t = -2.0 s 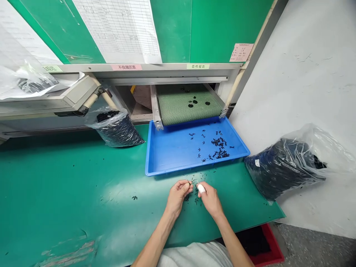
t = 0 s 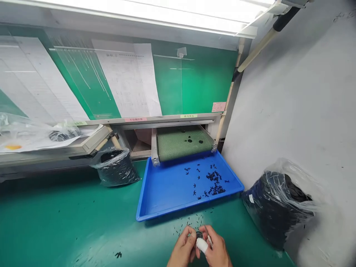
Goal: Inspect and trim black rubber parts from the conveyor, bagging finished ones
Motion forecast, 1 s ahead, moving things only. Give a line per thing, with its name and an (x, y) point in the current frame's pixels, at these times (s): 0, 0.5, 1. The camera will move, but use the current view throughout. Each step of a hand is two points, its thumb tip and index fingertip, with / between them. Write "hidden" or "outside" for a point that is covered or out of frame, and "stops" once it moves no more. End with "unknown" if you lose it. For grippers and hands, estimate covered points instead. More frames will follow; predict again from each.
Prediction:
small trimming knife: (210, 240) (207, 233) (205, 239)
right hand: (199, 240)/(199, 233) (203, 234)/(200, 240) (197, 237)/(194, 240)

